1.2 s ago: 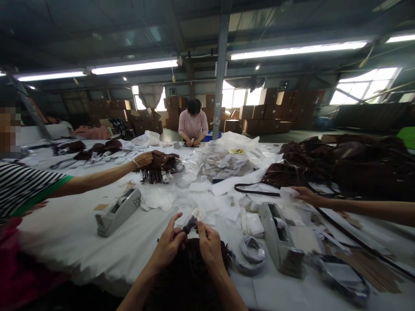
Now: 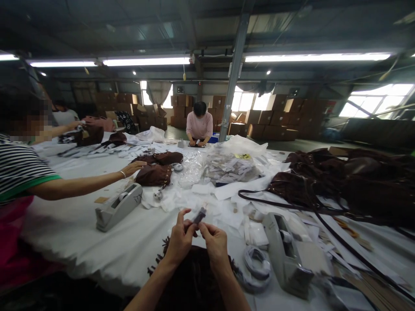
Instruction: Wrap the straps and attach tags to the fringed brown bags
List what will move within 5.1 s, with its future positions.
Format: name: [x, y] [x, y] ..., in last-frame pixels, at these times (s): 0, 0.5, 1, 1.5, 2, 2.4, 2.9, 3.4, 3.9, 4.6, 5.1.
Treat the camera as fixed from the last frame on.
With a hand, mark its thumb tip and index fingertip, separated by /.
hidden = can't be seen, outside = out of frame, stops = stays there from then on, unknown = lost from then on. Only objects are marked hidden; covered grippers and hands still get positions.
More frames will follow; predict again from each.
fringed brown bag: [195, 282] [191, 283] [181, 287] [182, 285] [176, 280] [177, 280] [172, 290] [171, 296] [176, 291] [184, 290] [183, 298]
brown strap in translucent sleeve: [199, 217] [198, 221] [201, 214] [185, 226] [180, 215] [176, 228] [174, 227] [171, 228] [181, 228] [201, 218] [206, 221]
left hand: [195, 224]/[191, 210] [193, 225]/[187, 211] [174, 237]/[176, 248] [184, 230]/[185, 235] [182, 223]/[184, 224] [172, 228]/[176, 233] [170, 230]/[172, 229] [177, 239]/[174, 236] [177, 236]/[181, 233] [181, 238]/[183, 244] [183, 241]/[186, 245]
right hand: [199, 223]/[196, 225] [197, 220]/[195, 227] [202, 209]/[202, 215] [185, 221]/[188, 232] [180, 210]/[183, 219] [178, 227]/[180, 232] [175, 224]/[178, 232] [170, 232]/[174, 238] [182, 226]/[180, 233] [204, 207]/[209, 207] [221, 203]/[225, 205]

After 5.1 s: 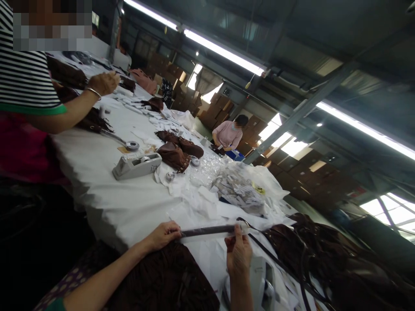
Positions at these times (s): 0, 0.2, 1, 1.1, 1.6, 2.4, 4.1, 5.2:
fringed brown bag: [163, 282] [165, 285] [166, 292] [169, 292] [169, 290] [161, 275] [164, 272] [176, 278]
brown strap in translucent sleeve: [211, 230] [213, 232] [216, 232] [230, 231] [220, 230] [206, 218] [201, 225] [199, 233]
left hand: [182, 233]/[180, 237] [182, 235]/[181, 239] [210, 225]/[212, 219] [226, 232]/[223, 234] [222, 237]/[217, 237] [202, 217]/[192, 225] [201, 227]/[201, 220] [203, 224]/[196, 231]
right hand: [236, 224]/[237, 228] [241, 227]/[243, 226] [239, 224]/[234, 224] [238, 223]/[232, 224] [229, 238]/[222, 231] [207, 218]/[208, 214] [199, 228]/[203, 228] [208, 232]/[214, 221]

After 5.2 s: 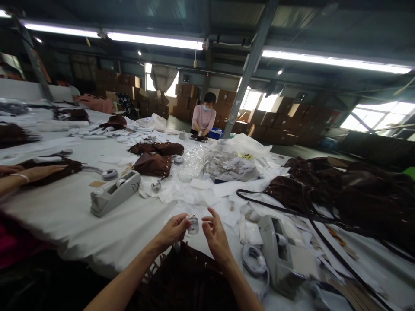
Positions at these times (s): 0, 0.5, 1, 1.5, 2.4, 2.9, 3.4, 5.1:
fringed brown bag: [183, 280] [185, 278] [196, 282] [198, 275] [199, 282] [196, 268] [207, 272] hidden
brown strap in translucent sleeve: [193, 225] [198, 225] [198, 229] [201, 231] [200, 234] hidden hidden hidden
left hand: [192, 217]/[191, 225] [199, 213]/[200, 227] [202, 223]/[202, 235] [206, 228]/[205, 238] [204, 231]/[204, 236] unknown
right hand: [200, 221]/[205, 207] [207, 210]/[198, 218] [203, 211]/[198, 222] [206, 217]/[202, 227] [198, 218]/[191, 228] [197, 221]/[196, 226] [200, 219]/[200, 217] [327, 258]/[323, 262]

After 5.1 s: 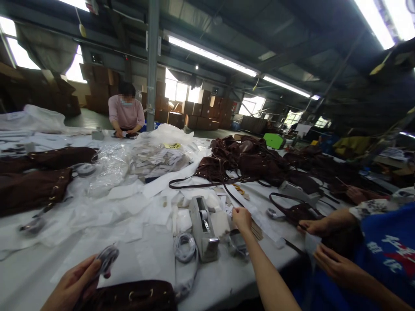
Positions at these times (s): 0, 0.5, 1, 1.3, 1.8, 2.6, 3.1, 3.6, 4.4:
fringed brown bag: hidden [134, 296] [132, 299] outside outside outside outside stops
brown strap in translucent sleeve: hidden [109, 257] [111, 256] [108, 249] [99, 252] [108, 252] [111, 252] [116, 252] [115, 254]
small paper strip: hidden hidden hidden [206, 191] [112, 255] [112, 257] [115, 259] stops

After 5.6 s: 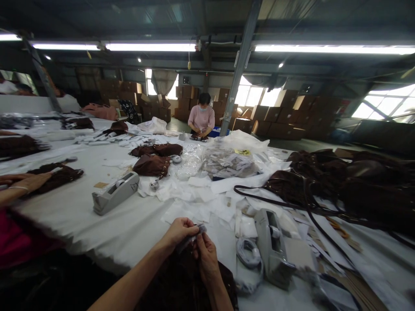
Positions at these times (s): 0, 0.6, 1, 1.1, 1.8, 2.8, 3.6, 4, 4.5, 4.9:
fringed brown bag: [184, 282] [180, 287] [176, 290] [176, 291] [177, 294] [180, 288] [173, 287] [179, 295] [178, 299] [177, 306]
brown strap in translucent sleeve: [200, 230] [198, 231] [199, 229] [200, 229] [199, 228] [197, 232] [195, 231] [200, 243] [200, 246] [203, 257]
small paper strip: [200, 231] [197, 232] [199, 230] [199, 230] [198, 230] [196, 228] [192, 221] [199, 232] [199, 239] [203, 253]
left hand: [202, 227]/[192, 226] [199, 231]/[192, 228] [199, 232]/[200, 237] [199, 231]/[200, 238] [200, 231]/[199, 231] [195, 233]/[198, 235] [196, 229]/[197, 236] [199, 247]/[200, 250] [196, 252]/[198, 254] [198, 260]/[201, 259]
right hand: [198, 233]/[193, 232] [196, 235]/[191, 232] [198, 235]/[194, 234] [198, 235]/[195, 235] [198, 234]/[196, 239] [199, 213]/[198, 223] [201, 229]/[195, 228] [195, 237]/[199, 240] [202, 236]/[195, 232] [206, 245]/[200, 249]

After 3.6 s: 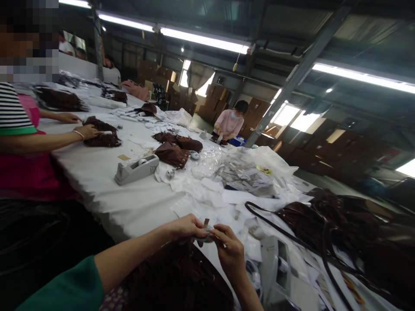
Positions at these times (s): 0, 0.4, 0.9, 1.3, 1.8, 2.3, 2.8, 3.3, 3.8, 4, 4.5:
fringed brown bag: [176, 280] [181, 291] [179, 293] [177, 299] [177, 299] [179, 288] [179, 285] [190, 292] [192, 293] stops
brown strap in translucent sleeve: [207, 235] [211, 249] [209, 251] [210, 263] [210, 254] [203, 244] [197, 233] [205, 237] stops
small paper strip: [206, 224] [211, 237] [209, 244] [210, 259] [210, 252] [204, 242] [198, 232] [203, 234] stops
piece of clear tape: hidden hidden hidden hidden hidden hidden hidden [285, 269] [289, 299] [290, 309] outside
left hand: [210, 234]/[207, 239] [210, 252]/[208, 255] [204, 256]/[205, 257] [204, 264]/[207, 264] [207, 255]/[204, 259] [209, 234]/[204, 242] [205, 225]/[205, 235] [207, 234]/[204, 239] [206, 235]/[203, 238] stops
right hand: [214, 235]/[208, 231] [207, 241]/[209, 245] [214, 242]/[207, 235] [216, 252]/[208, 254] [212, 245]/[209, 252] [210, 232]/[205, 236] [209, 240]/[203, 225] [284, 275]/[280, 266] [294, 295]/[289, 299] outside outside

